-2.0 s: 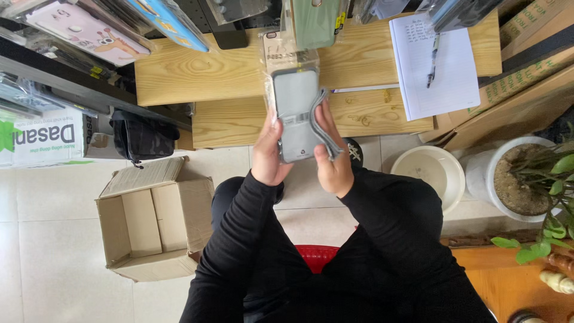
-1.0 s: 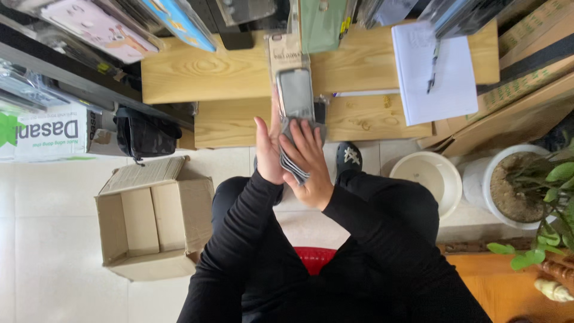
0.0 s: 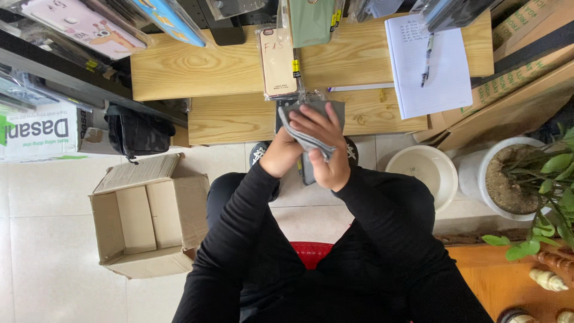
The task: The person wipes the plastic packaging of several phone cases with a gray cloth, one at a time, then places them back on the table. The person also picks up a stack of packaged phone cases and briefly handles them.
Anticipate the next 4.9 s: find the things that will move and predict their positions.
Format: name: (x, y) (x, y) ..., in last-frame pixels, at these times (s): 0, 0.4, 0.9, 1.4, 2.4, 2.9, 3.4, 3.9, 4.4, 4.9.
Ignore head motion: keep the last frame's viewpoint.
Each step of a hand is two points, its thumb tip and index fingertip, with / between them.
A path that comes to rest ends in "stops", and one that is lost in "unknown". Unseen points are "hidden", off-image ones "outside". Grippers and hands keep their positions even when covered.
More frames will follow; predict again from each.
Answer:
gray cloth: (311, 126) (306, 121) (312, 116) (336, 106) (323, 113) (310, 121) (335, 110) (321, 119) (303, 126) (314, 125)
teal phone case in plastic packaging: (309, 157) (301, 157) (302, 154) (304, 136) (306, 147) (301, 153) (314, 156) (306, 165) (302, 182) (304, 156)
left hand: (319, 143)/(323, 137) (311, 137)/(316, 130) (309, 144)/(316, 124) (301, 140)/(309, 103) (306, 150)/(310, 115) (301, 144)/(307, 98) (315, 161)/(328, 117) (312, 144)/(319, 116) (312, 149)/(316, 129) (305, 149)/(302, 104)
right hand: (315, 159)/(290, 125) (304, 152)/(289, 121) (311, 141)/(303, 110) (344, 127)/(330, 95) (324, 130)/(320, 102) (315, 151)/(302, 114) (336, 116)/(330, 93) (318, 165)/(302, 122) (295, 178)/(275, 143) (324, 148)/(305, 121)

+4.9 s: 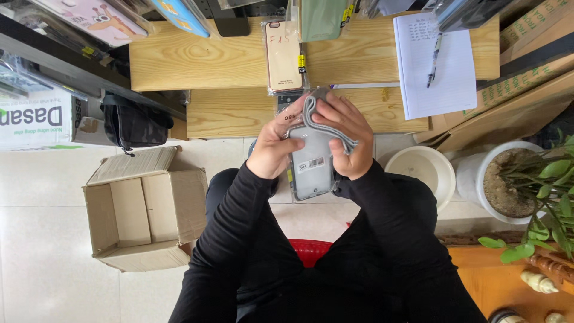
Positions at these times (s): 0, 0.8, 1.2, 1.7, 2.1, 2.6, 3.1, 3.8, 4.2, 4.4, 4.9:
gray cloth: (323, 124) (334, 108) (358, 108) (314, 120) (311, 122) (341, 121) (326, 113) (317, 119) (340, 110) (336, 119) (333, 137)
teal phone case in plastic packaging: (310, 154) (320, 159) (313, 157) (304, 171) (303, 162) (299, 140) (315, 165) (301, 149) (313, 161) (302, 147) (287, 104)
left hand: (311, 147)/(310, 102) (321, 157)/(328, 112) (314, 147)/(312, 100) (316, 151)/(318, 127) (309, 146)/(310, 104) (297, 135)/(290, 87) (316, 150)/(328, 109) (296, 144)/(293, 93) (313, 159)/(321, 112) (295, 137)/(295, 92) (274, 100)/(272, 87)
right hand: (333, 148)/(312, 119) (343, 118)/(337, 88) (365, 138)/(350, 95) (307, 163)/(292, 123) (317, 150)/(302, 119) (357, 122)/(333, 100) (326, 126)/(323, 95) (323, 141)/(309, 111) (350, 119)/(334, 91) (358, 109)/(347, 100) (320, 123)/(324, 119)

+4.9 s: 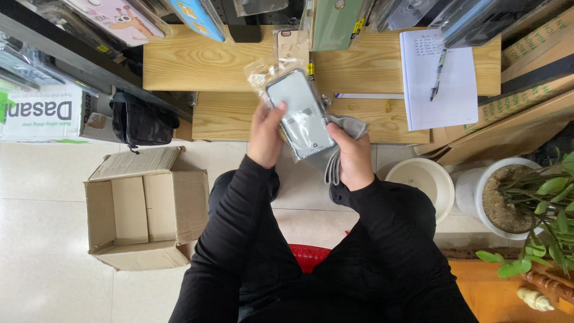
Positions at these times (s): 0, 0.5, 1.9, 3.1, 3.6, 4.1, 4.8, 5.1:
gray cloth: (339, 144) (317, 136) (308, 140) (322, 147) (325, 152) (350, 132) (322, 137) (325, 132)
teal phone case in plastic packaging: (296, 109) (276, 88) (300, 92) (293, 101) (321, 104) (338, 163) (326, 108) (323, 122)
left hand: (284, 105)/(282, 92) (281, 103)/(286, 97) (269, 110)/(301, 99) (289, 117)/(289, 94) (311, 130)/(320, 109) (337, 157)/(339, 127) (336, 145)/(342, 127) (333, 149)/(338, 131)
right hand: (328, 129)/(331, 126) (312, 164)/(305, 127) (284, 172)/(281, 135) (337, 172)/(312, 135) (335, 158)/(320, 124) (373, 151)/(352, 110) (318, 170)/(303, 133) (320, 157)/(309, 127)

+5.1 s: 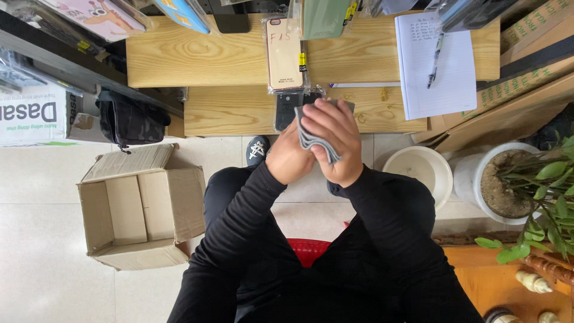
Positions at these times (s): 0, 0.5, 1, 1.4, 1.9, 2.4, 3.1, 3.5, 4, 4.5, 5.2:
gray cloth: (318, 127) (357, 113) (318, 112) (320, 123) (321, 126) (347, 121) (339, 112) (328, 134) (341, 133) (312, 136) (366, 104)
teal phone case in plastic packaging: (316, 116) (311, 142) (308, 155) (304, 177) (310, 156) (305, 141) (320, 158) (278, 116) (291, 90) (267, 85) (323, 114)
left hand: (327, 143)/(332, 125) (317, 132)/(323, 105) (321, 135)/(321, 98) (315, 143)/(321, 116) (309, 143)/(310, 99) (303, 140)/(299, 90) (314, 158)/(328, 107) (257, 96)/(242, 68) (296, 110)/(286, 91) (272, 99)/(271, 87) (309, 120)/(318, 115)
right hand: (314, 153)/(301, 122) (373, 100)/(363, 88) (314, 145)/(307, 110) (304, 174)/(286, 132) (330, 155)/(309, 129) (363, 106)/(360, 110) (345, 119)/(333, 91) (349, 105)/(328, 104) (329, 113)/(333, 100) (309, 154)/(301, 119) (386, 102)/(372, 79)

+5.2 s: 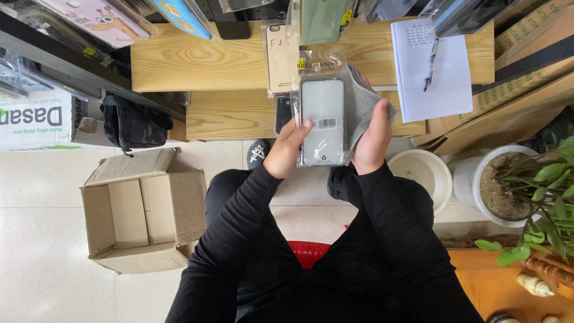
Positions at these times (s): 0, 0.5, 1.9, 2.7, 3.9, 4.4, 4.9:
gray cloth: (362, 106) (299, 140) (385, 101) (329, 135) (376, 103) (373, 106) (372, 107)
teal phone case in plastic packaging: (321, 117) (292, 92) (335, 148) (291, 107) (288, 65) (285, 64) (282, 62)
left hand: (308, 122)/(316, 117) (258, 104)/(295, 96) (332, 143)/(336, 134) (278, 106)/(281, 95) (273, 51)/(250, 30) (268, 55)/(258, 58) (306, 112)/(287, 60)
right hand: (381, 103)/(367, 82) (273, 176)/(270, 140) (428, 86)/(394, 70) (331, 134)/(326, 110) (422, 94)/(391, 80) (421, 94)/(388, 81) (419, 96)/(388, 86)

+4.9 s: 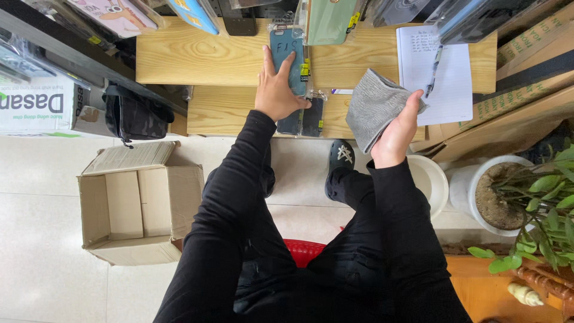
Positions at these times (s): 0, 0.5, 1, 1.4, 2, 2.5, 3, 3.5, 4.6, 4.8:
gray cloth: (375, 108) (377, 108) (377, 107) (345, 120) (348, 131) (374, 125) (379, 116) (373, 95) (333, 93) (335, 100)
black phone case in plastic packaging: (313, 118) (313, 118) (313, 118) (313, 118) (313, 118) (313, 118) (317, 111) (335, 131) (320, 152) (321, 159)
left hand: (309, 110)/(293, 57) (307, 95)/(291, 55) (311, 96)/(292, 50) (341, 114)/(332, 98) (337, 109)/(333, 113) (317, 123)/(317, 138) (314, 127)/(311, 137) (344, 158)/(336, 145) (337, 137)/(342, 118) (327, 152)/(337, 126)
right hand: (422, 98)/(392, 88) (424, 98)/(393, 86) (423, 98)/(392, 84) (360, 106)/(355, 99) (372, 124)/(361, 125) (398, 126)/(388, 125) (402, 110)/(395, 108) (396, 87)/(390, 82) (314, 115)/(321, 85) (312, 122)/(321, 86)

